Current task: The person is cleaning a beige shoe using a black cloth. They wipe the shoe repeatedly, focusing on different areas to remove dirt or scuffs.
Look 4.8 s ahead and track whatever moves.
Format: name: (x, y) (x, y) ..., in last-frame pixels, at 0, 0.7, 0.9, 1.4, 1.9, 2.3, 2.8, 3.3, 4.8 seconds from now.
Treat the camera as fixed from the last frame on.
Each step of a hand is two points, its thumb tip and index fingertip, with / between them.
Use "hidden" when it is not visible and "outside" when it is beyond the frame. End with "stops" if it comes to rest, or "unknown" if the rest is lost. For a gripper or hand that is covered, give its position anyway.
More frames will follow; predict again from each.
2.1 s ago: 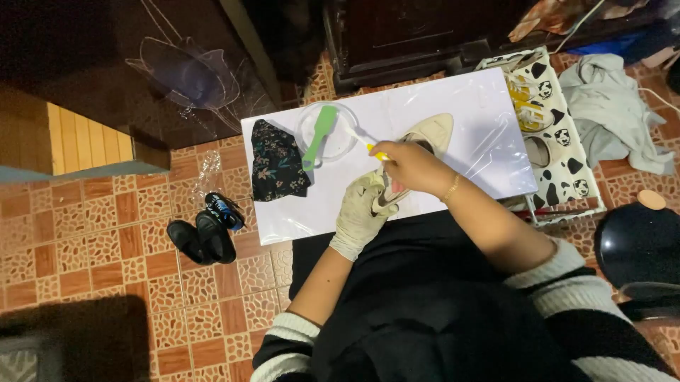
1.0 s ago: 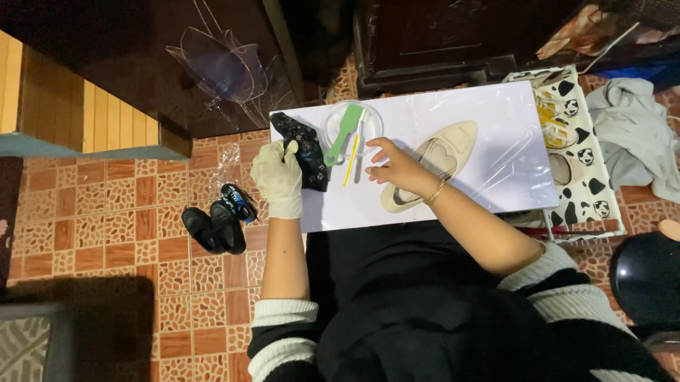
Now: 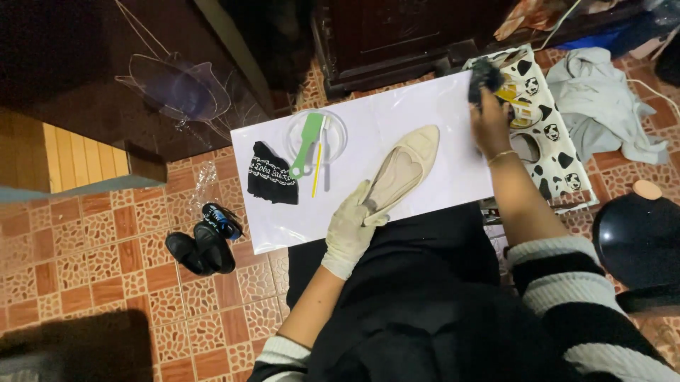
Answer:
black floral cloth: (484, 81) (431, 162) (412, 197) (454, 88) (420, 199) (445, 119) (423, 130) (425, 137) (437, 141)
beige pointed flat shoe: (401, 174) (375, 194) (366, 186) (364, 191) (382, 168) stops
left hand: (383, 214)/(370, 216) (361, 252)/(344, 256) (353, 242)/(337, 251) (352, 246)/(333, 261) (375, 213)/(354, 220) (380, 211)/(364, 194) (379, 207)/(364, 190) (379, 207)/(365, 191) (389, 216)/(345, 172)
right hand: (469, 107)/(477, 92) (397, 202)/(389, 186) (386, 235)/(380, 225) (445, 106)/(447, 107) (431, 213)/(420, 207) (449, 108)/(454, 125) (389, 129)/(387, 127) (395, 121)/(393, 116) (421, 129)/(419, 108)

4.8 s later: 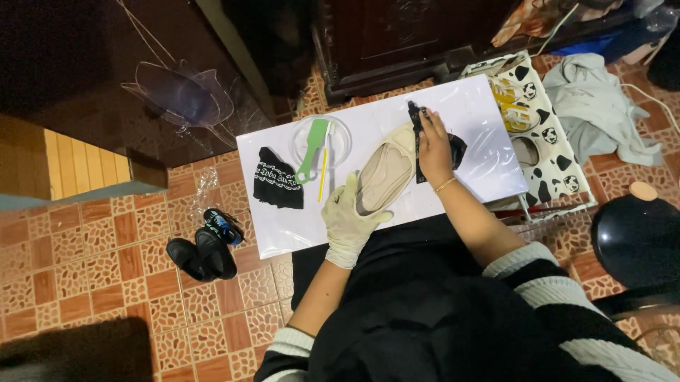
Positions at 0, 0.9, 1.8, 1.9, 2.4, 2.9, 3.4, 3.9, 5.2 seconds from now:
black floral cloth: (438, 144) (422, 133) (407, 167) (402, 181) (405, 201) (440, 159) (398, 198) (468, 132) (376, 176)
beige pointed flat shoe: (388, 172) (382, 177) (387, 170) (388, 170) (397, 179) (402, 184) (394, 161) (412, 179) (390, 165)
left hand: (394, 219)/(349, 176) (393, 219)/(341, 175) (388, 215)/(346, 178) (390, 217)/(345, 175) (385, 178)/(409, 180) (360, 176)/(412, 195) (360, 179)/(400, 183) (421, 216)/(392, 163) (381, 170)/(387, 166)
right hand: (422, 133)/(420, 112) (390, 136)/(384, 129) (405, 177)/(404, 160) (402, 191)/(399, 176) (417, 200)/(413, 187) (457, 159)/(448, 138) (407, 220)/(391, 218) (492, 119)/(484, 106) (383, 188)/(379, 183)

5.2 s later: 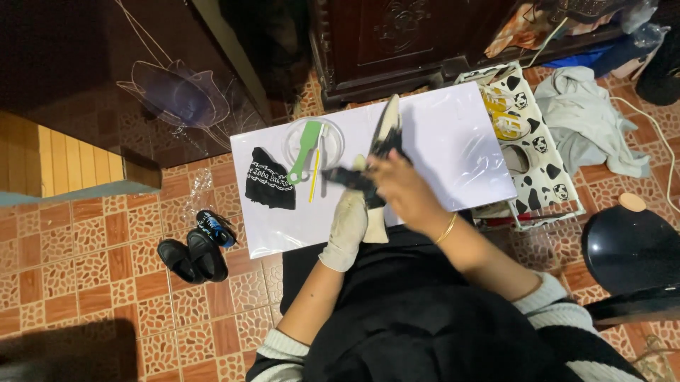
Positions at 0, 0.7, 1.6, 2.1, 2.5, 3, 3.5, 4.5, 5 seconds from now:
black floral cloth: (368, 175) (368, 229) (375, 176) (378, 214) (447, 199) (376, 191) (388, 186) (398, 186) (402, 190)
left hand: (372, 169)/(379, 166) (359, 166)/(375, 152) (360, 179)/(370, 163) (375, 177)/(378, 159) (368, 163)/(393, 160) (369, 163)/(394, 164) (335, 192)/(358, 191) (374, 167)/(391, 170) (370, 173)/(386, 175)
right hand: (374, 187)/(371, 182) (385, 241)/(380, 242) (367, 209)/(368, 209) (383, 245)/(392, 253) (494, 186)/(471, 201) (389, 196)/(389, 194) (402, 190)/(404, 182) (406, 193)/(411, 185) (406, 196)/(411, 188)

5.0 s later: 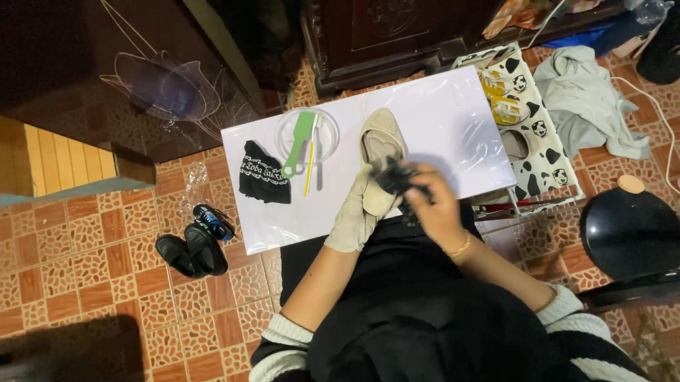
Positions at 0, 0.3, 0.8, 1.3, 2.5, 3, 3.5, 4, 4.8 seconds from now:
black floral cloth: (402, 183) (392, 200) (371, 201) (426, 139) (434, 132) (392, 141) (387, 147) (390, 143) (385, 140)
beige pointed flat shoe: (381, 160) (383, 163) (393, 169) (383, 184) (390, 173) (385, 178) stops
left hand: (368, 165)/(385, 167) (361, 170)/(377, 171) (363, 179)/(378, 175) (357, 187)/(382, 196) (383, 211)/(377, 179) (381, 213)/(379, 191) (377, 218)/(376, 196) stops
right hand: (406, 188)/(411, 180) (407, 210)/(403, 201) (383, 200)/(379, 193) (437, 138)/(440, 129) (440, 124)/(433, 114) (398, 144)/(390, 136) (386, 156)/(380, 149) (397, 152)/(392, 145) (390, 146)/(384, 141)

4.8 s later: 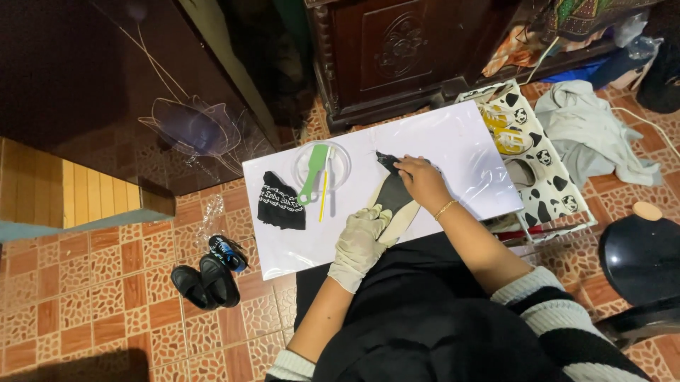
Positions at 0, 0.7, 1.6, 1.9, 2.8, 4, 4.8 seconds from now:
black floral cloth: (395, 164) (417, 165) (373, 195) (385, 173) (383, 182) (386, 166) (390, 185)
beige pointed flat shoe: (394, 202) (396, 201) (391, 179) stops
left hand: (392, 242)/(391, 215) (393, 242)/(391, 217) (353, 197)/(377, 197) (356, 195)/(373, 196) stops
right hand: (400, 171)/(394, 166) (417, 163)/(411, 155) (379, 200)/(369, 192) (391, 187)/(385, 178) (395, 204)/(382, 186) (390, 177)/(387, 158) (392, 202)/(393, 185)

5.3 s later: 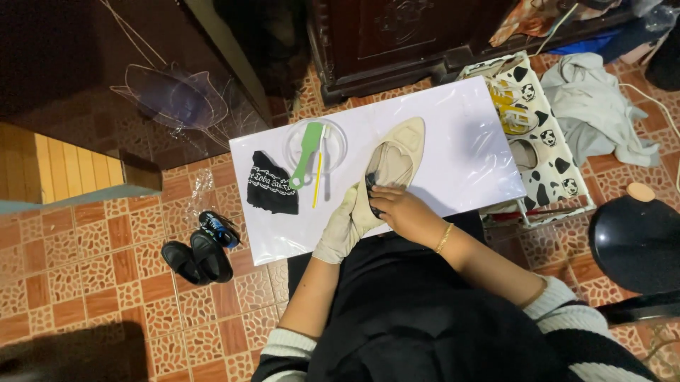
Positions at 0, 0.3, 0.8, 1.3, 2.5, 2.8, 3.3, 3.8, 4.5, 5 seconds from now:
black floral cloth: (374, 194) (372, 199) (395, 171) (397, 169) (401, 123) (404, 118) (434, 115) (419, 146) (413, 193) (408, 212)
left hand: (352, 190)/(366, 183) (351, 189)/(367, 182) (353, 188)/(371, 178) (359, 186)/(367, 174) (365, 189)/(370, 174) (364, 194)/(367, 176) (403, 224)/(382, 184) (402, 223)/(382, 185) (398, 224)/(382, 183) (399, 217)/(361, 165)
right hand: (379, 215)/(367, 201) (376, 218)/(362, 209) (401, 184)/(396, 166) (406, 178)/(401, 161) (397, 142)/(395, 126) (405, 134)/(403, 120) (430, 130)/(432, 119) (415, 162)/(420, 144) (409, 211)/(410, 193) (408, 228)/(405, 207)

